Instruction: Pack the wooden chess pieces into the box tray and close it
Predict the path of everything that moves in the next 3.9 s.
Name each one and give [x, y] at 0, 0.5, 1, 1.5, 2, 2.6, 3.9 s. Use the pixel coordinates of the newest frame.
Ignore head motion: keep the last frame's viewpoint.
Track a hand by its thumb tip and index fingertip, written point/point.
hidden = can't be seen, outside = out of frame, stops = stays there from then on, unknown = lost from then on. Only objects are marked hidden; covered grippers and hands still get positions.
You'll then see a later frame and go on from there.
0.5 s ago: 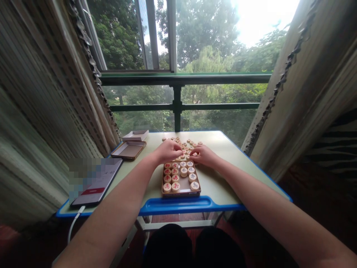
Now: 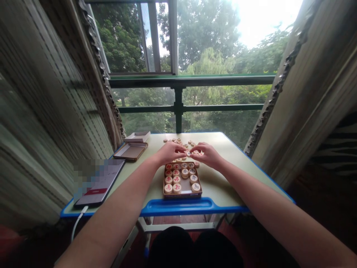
round wooden chess piece, black character: [188, 153] [188, 152] [189, 153] [189, 153] [187, 158] [184, 161] [187, 182]
left hand: [187, 156]/[188, 151] [189, 155]/[187, 153] [190, 156]/[189, 151] [188, 157]/[190, 152] [187, 163]/[189, 158] [183, 166]/[185, 163] [189, 185]/[186, 183]
right hand: [190, 155]/[190, 153] [190, 154]/[190, 151] [190, 154]/[190, 151] [191, 153]/[191, 153] [194, 150]/[194, 152] [203, 146]/[203, 151] [204, 153]/[204, 162]

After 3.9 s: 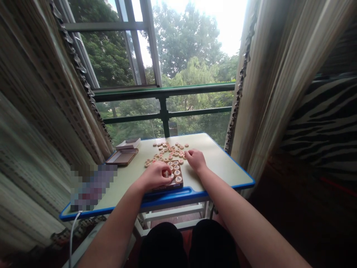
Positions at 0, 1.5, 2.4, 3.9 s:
left hand: [172, 178]/[170, 176] [160, 160]/[163, 161] [157, 157]/[162, 159] [156, 157]/[155, 156]
right hand: [185, 151]/[187, 159] [185, 151]/[186, 159] [179, 154]/[178, 157] [167, 150]/[166, 153]

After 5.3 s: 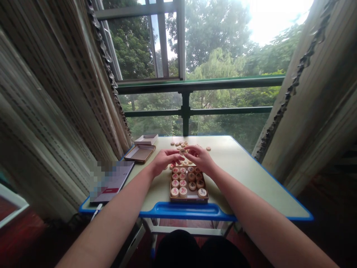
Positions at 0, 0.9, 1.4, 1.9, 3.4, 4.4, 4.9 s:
round wooden chess piece, black character: [183, 155] [183, 156] [183, 156] [192, 181] [192, 184] stops
left hand: [182, 156]/[184, 154] [183, 158]/[183, 151] [183, 160]/[182, 155] [191, 185]/[190, 178] [192, 186]/[191, 183] [175, 164]/[180, 162] [160, 152]/[164, 148]
right hand: [184, 154]/[182, 150] [184, 156]/[184, 153] [184, 158]/[184, 155] [193, 182]/[192, 177] [196, 184]/[193, 183] [198, 179]/[195, 179] [177, 156]/[176, 156]

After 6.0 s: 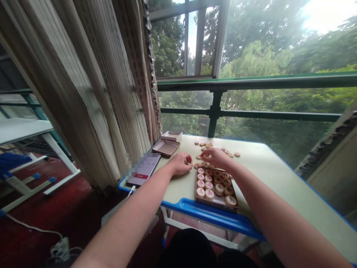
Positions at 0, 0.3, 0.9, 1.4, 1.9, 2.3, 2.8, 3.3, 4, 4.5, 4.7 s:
round wooden chess piece, black character: [188, 162] [189, 162] [195, 154] [196, 153] [196, 154] [196, 153] [197, 152] [199, 153] [215, 175] [222, 192] [223, 194]
left hand: [191, 166]/[191, 163] [191, 166]/[192, 162] [196, 158]/[193, 153] [196, 156]/[194, 151] [197, 157]/[194, 151] [196, 156]/[194, 151] [197, 154]/[195, 152] [199, 157]/[197, 153] [214, 182]/[213, 176] [221, 199]/[223, 192] [222, 202]/[223, 195]
right hand: [203, 157]/[201, 157] [203, 158]/[201, 158] [199, 155]/[196, 154] [198, 154]/[197, 154] [198, 155]/[196, 153] [198, 154]/[196, 152] [198, 154]/[197, 152] [201, 156]/[199, 154] [218, 179]/[216, 176] [228, 199]/[226, 194] [228, 201]/[226, 195]

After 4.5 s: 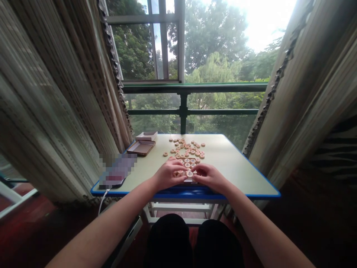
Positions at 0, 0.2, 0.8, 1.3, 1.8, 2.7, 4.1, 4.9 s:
left hand: [187, 178]/[189, 172] [188, 180]/[189, 174] [189, 182]/[190, 176] [188, 181]/[189, 176] [187, 180]/[188, 179] [184, 177]/[187, 176] [175, 148]/[178, 149] [174, 148]/[178, 148]
right hand: [192, 176]/[191, 173] [192, 177]/[191, 174] [190, 179]/[189, 176] [188, 180]/[188, 176] [189, 180]/[188, 177] [190, 179]/[189, 179] [184, 154]/[182, 152] [184, 155]/[182, 152]

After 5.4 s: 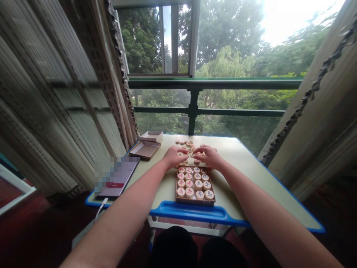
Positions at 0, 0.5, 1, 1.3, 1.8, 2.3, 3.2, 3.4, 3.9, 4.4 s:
round wooden chess piece, black character: [190, 153] [191, 152] [192, 151] [191, 150] [193, 151] [194, 154] [199, 179] [200, 187] [199, 191] [200, 193]
left hand: [188, 156]/[188, 152] [191, 156]/[191, 151] [191, 154]/[191, 149] [191, 154]/[191, 149] [193, 155]/[193, 150] [195, 158]/[194, 154] [198, 184]/[198, 177] [199, 193]/[198, 186] [201, 199]/[198, 192] [201, 200]/[199, 194]
right hand: [193, 156]/[193, 154] [193, 154]/[192, 151] [193, 153]/[193, 149] [193, 152]/[193, 149] [194, 153]/[194, 150] [196, 156]/[195, 153] [201, 183]/[200, 177] [202, 191]/[201, 184] [200, 199]/[202, 191] [201, 200]/[202, 193]

